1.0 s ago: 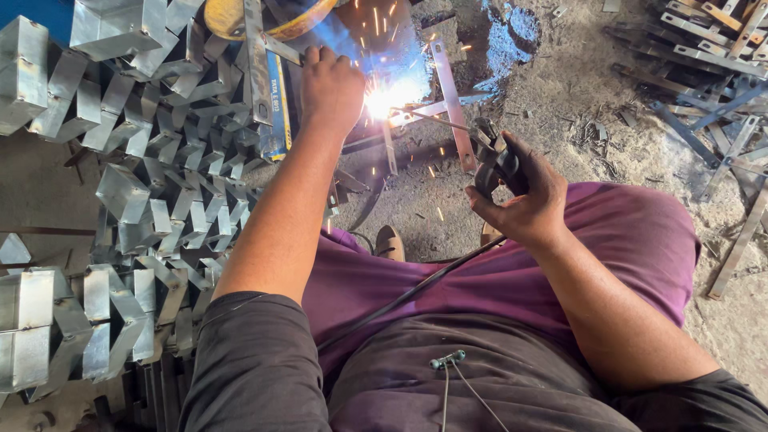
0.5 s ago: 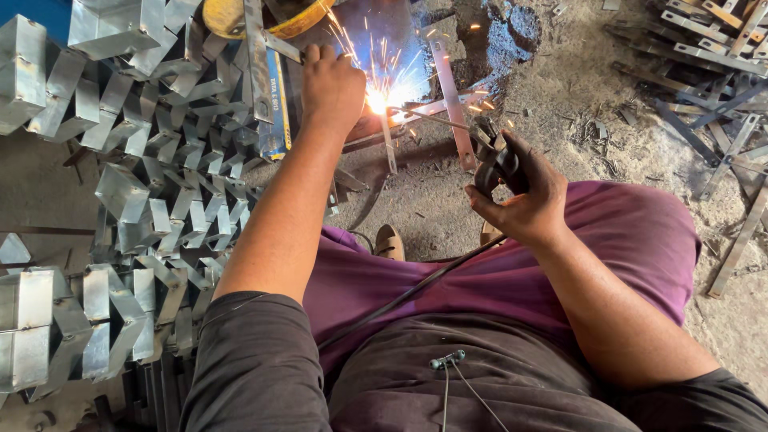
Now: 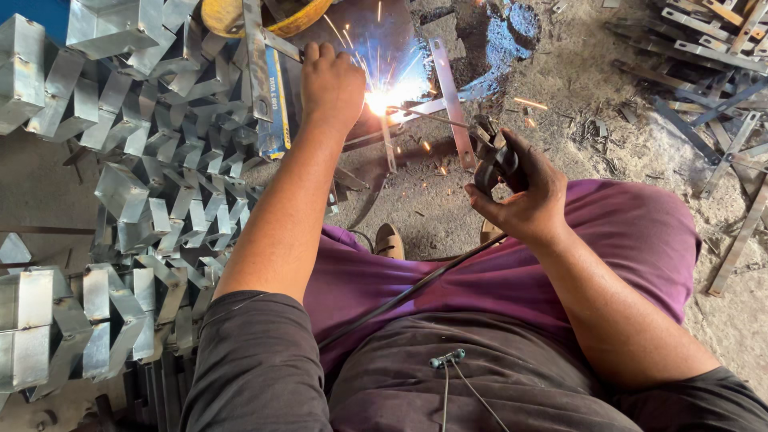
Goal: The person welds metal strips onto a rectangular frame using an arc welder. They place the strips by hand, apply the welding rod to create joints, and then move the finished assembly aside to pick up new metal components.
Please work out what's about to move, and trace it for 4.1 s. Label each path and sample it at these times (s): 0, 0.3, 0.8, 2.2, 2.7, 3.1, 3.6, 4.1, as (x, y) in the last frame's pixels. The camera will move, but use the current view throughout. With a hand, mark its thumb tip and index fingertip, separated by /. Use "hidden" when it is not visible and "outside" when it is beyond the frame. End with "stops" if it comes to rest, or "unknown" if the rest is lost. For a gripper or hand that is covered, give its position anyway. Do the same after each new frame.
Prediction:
black welding electrode holder with rod and cable: (498, 162) (497, 162) (603, 128) (724, 296) (718, 300) (762, 303) outside hidden
H-shaped metal strip assembly: (319, 73) (320, 74) (317, 70) (649, 15) hidden hidden hidden hidden
left hand: (352, 78)/(347, 79) (352, 80)/(349, 81) (349, 76)/(344, 78) (626, 9)/(652, 9) (572, 40)/(578, 24) (475, 196)/(479, 181) (470, 232)/(475, 206) (460, 240)/(453, 227)
right hand: (470, 189)/(506, 131) (469, 188)/(504, 132) (569, 127)/(599, 106) (742, 289)/(719, 306) (731, 289)/(706, 302) outside/(765, 297) outside (590, 194)/(599, 177)

